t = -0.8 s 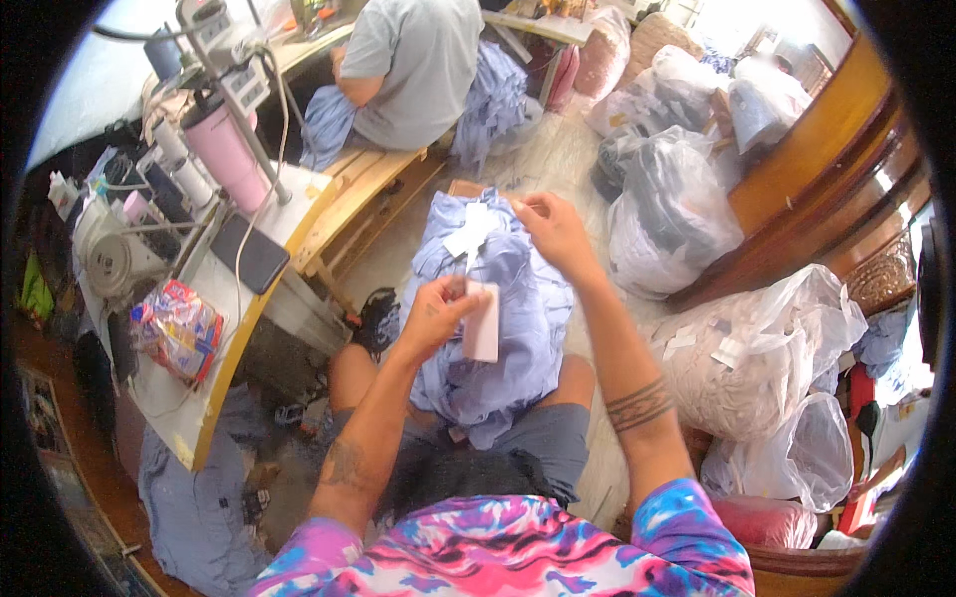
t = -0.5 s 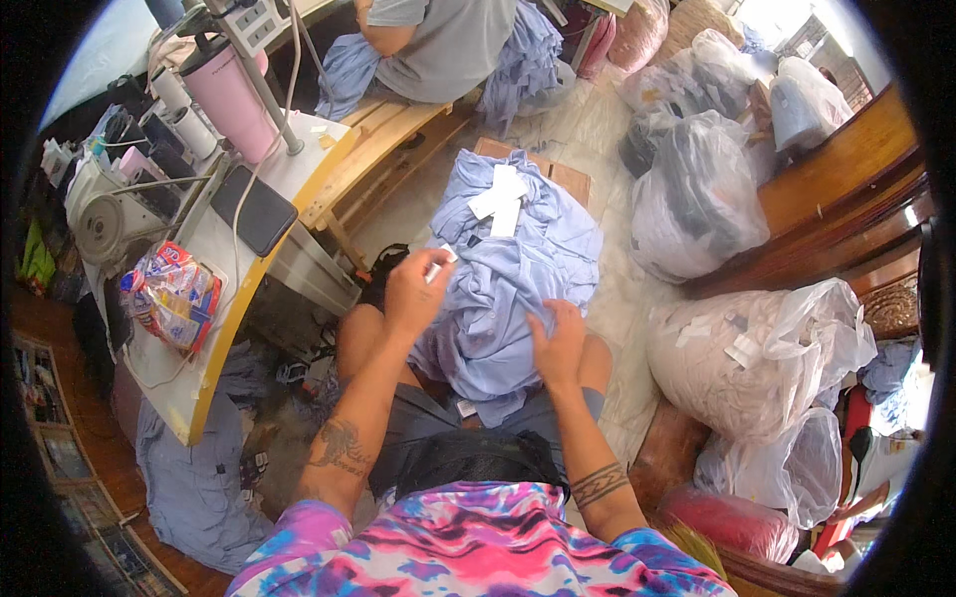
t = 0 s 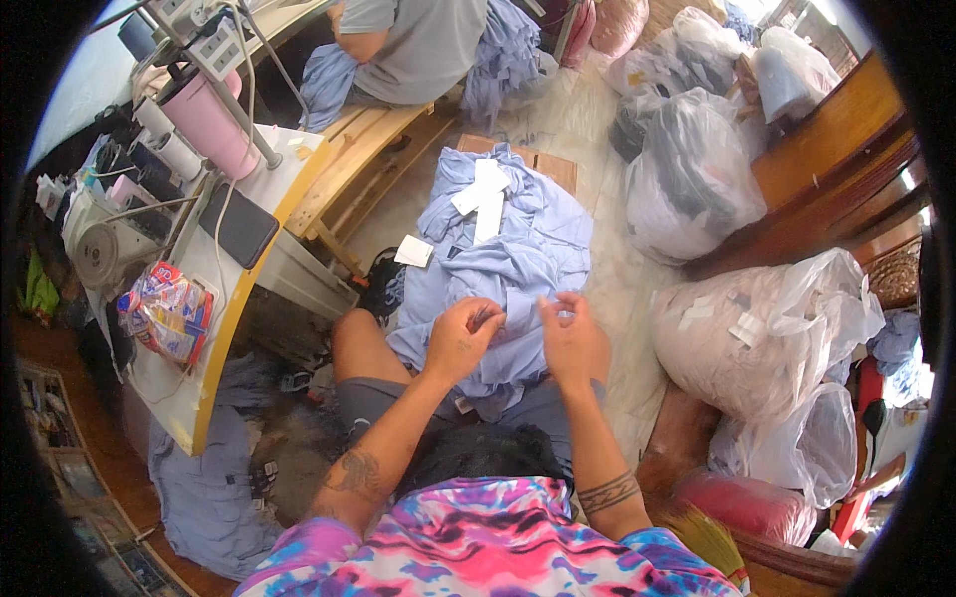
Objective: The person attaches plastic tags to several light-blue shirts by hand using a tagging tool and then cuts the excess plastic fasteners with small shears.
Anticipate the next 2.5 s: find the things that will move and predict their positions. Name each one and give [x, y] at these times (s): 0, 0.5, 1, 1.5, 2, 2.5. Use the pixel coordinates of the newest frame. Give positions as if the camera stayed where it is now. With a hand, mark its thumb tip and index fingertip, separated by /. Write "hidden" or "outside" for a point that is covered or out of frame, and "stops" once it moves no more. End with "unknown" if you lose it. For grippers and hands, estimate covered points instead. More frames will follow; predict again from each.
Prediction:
light-blue shirt: [493, 306] [499, 315] [494, 313] [502, 320] [506, 318] [510, 323]
small metal shears: [478, 318] [459, 339] [457, 345] [463, 391] [463, 375] [462, 371]
left hand: [501, 318]/[497, 312] [490, 338]/[494, 328] [495, 349]/[493, 348] [490, 379]/[489, 373] [493, 372]/[491, 370] [489, 373]/[493, 378]
right hand: [547, 301]/[558, 300] [526, 338]/[521, 325] [523, 348]/[531, 331] [514, 371]/[500, 368] [515, 372]/[510, 368] [511, 385]/[503, 378]

